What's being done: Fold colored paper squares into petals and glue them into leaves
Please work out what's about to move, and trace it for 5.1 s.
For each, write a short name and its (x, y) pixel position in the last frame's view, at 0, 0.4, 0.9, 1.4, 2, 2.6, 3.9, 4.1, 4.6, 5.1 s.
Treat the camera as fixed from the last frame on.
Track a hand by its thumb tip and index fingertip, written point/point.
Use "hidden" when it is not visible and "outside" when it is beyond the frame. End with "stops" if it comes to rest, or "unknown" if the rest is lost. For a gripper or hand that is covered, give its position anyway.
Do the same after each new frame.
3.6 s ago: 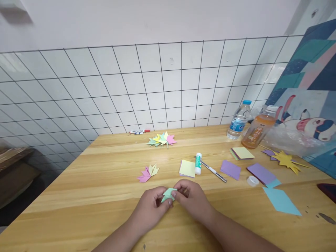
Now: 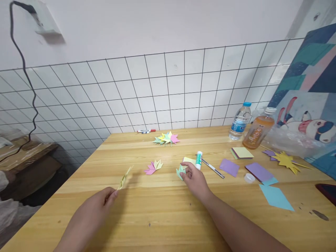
green folded paper petal: (181, 172) (184, 165) (185, 167) stops
pale yellow paper leaf with stem: (124, 179) (154, 153) (162, 159) (170, 160) (170, 159) (169, 159) (161, 157) (161, 158) (96, 154) (70, 188)
left hand: (121, 190)/(115, 201) (156, 166)/(157, 172) (163, 171)/(160, 176) (171, 174)/(167, 178) (171, 174)/(168, 178) (170, 173)/(168, 176) (165, 169)/(167, 171) (166, 170)/(168, 172) (92, 169)/(94, 171) (110, 179)/(109, 182)
right hand: (183, 173)/(181, 165) (185, 170)/(185, 160) (182, 177)/(178, 172) (175, 189)/(170, 165) (175, 188)/(170, 166) (176, 186)/(169, 172) (175, 187)/(168, 181) (175, 186)/(169, 180) (179, 180)/(173, 176) (180, 179)/(174, 175)

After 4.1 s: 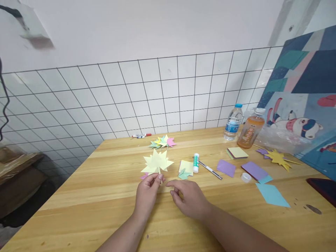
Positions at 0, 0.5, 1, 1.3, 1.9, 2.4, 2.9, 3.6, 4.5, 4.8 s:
pale yellow paper leaf with stem: (158, 163) (87, 163) (56, 204) (66, 204) stops
green, yellow and pink paper leaf: (166, 141) (166, 141) (166, 141) (166, 141) (166, 141) (169, 140) (169, 134) (122, 150) (110, 156) (110, 156)
left hand: (163, 175)/(165, 177) (82, 180)/(84, 182) (103, 190)/(102, 193) (144, 175)/(141, 177) (165, 150)/(162, 155) (166, 149)/(165, 150) (166, 143)/(167, 147) (125, 165)/(125, 166) (115, 169)/(115, 169) (115, 169)/(116, 169)
right hand: (174, 192)/(166, 186) (177, 185)/(171, 181) (178, 184)/(171, 180) (180, 182)/(174, 178) (176, 185)/(169, 183) (175, 184)/(170, 182) (176, 183)/(170, 181) stops

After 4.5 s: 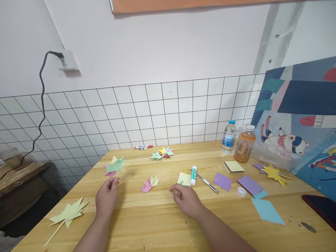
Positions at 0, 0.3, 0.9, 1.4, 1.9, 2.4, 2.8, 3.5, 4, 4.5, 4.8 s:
green, yellow and pink paper leaf: (115, 166) (115, 166) (120, 165) (125, 164) (125, 164) (125, 165) (150, 170) (166, 176) (167, 176) (168, 176) (177, 184)
left hand: (118, 179)/(118, 179) (118, 179)/(118, 180) (122, 178)/(122, 180) (125, 178)/(125, 179) (126, 178)/(125, 179) (126, 178)/(125, 179) (143, 181)/(143, 184) (157, 187)/(156, 190) stops
right hand: (176, 194)/(171, 193) (175, 194)/(171, 192) (175, 195)/(170, 193) (175, 195)/(170, 193) (175, 195)/(170, 193) (175, 196)/(170, 194) (168, 202)/(161, 186) (168, 199)/(166, 182) (168, 200)/(166, 182) (168, 200)/(165, 183) (168, 202)/(164, 184)

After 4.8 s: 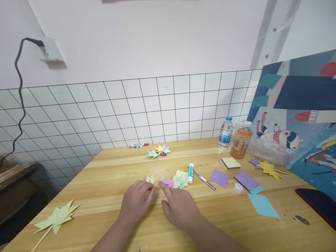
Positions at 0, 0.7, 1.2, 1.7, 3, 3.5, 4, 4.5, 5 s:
green, yellow and pink paper leaf: (174, 183) (173, 182) (172, 198) (171, 199) (172, 199) (172, 198) (172, 199) (170, 188) (174, 187)
thin yellow paper stem: (157, 185) (158, 186) hidden hidden hidden hidden hidden (160, 193) (151, 183)
left hand: (153, 187)/(154, 190) (154, 187)/(154, 189) (159, 197)/(162, 198) (156, 201)/(165, 200) (159, 203)/(165, 204) (159, 204)/(163, 207) (158, 204)/(163, 206) (155, 197)/(161, 196) (148, 187)/(152, 183)
right hand: (165, 201)/(161, 183) (178, 182)/(180, 177) (176, 187)/(172, 181) (176, 188)/(172, 182) (180, 190)/(180, 191) (180, 192)/(181, 189) (180, 194)/(180, 194) (174, 184)/(177, 182) (186, 187)/(179, 190)

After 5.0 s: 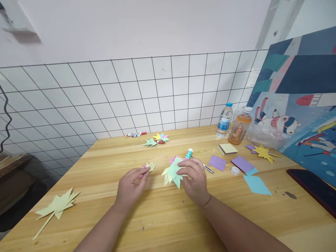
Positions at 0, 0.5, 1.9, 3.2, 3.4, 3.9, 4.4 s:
thin yellow paper stem: (151, 170) (156, 170) (162, 175) (158, 174) (160, 179) (162, 181) (162, 181)
left hand: (147, 174)/(151, 170) (149, 176)/(154, 173) (153, 180)/(159, 177) (156, 179)/(159, 175) (158, 181)/(161, 185) (159, 184)/(163, 189) (160, 184)/(165, 189)
right hand: (185, 172)/(178, 175) (186, 172)/(178, 177) (176, 170)/(177, 161) (176, 171)/(177, 160) (175, 173)/(175, 161) (173, 177)/(171, 165) (172, 176)/(172, 167)

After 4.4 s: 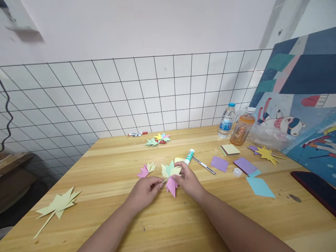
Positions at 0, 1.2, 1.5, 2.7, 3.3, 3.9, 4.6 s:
green, yellow and pink paper leaf: (171, 175) (170, 177) (171, 176) (167, 177) (167, 180) (168, 180) (163, 174)
left hand: (162, 184)/(166, 189) (164, 185)/(162, 190) (166, 185)/(165, 188) (167, 181)/(167, 179) (167, 185)/(164, 187) (167, 184)/(164, 188) (163, 179)/(161, 182)
right hand: (173, 176)/(174, 167) (171, 178)/(173, 164) (172, 176)/(174, 163) (166, 178)/(168, 175) (165, 183)/(166, 181) (165, 181)/(168, 183) (167, 177)/(170, 176)

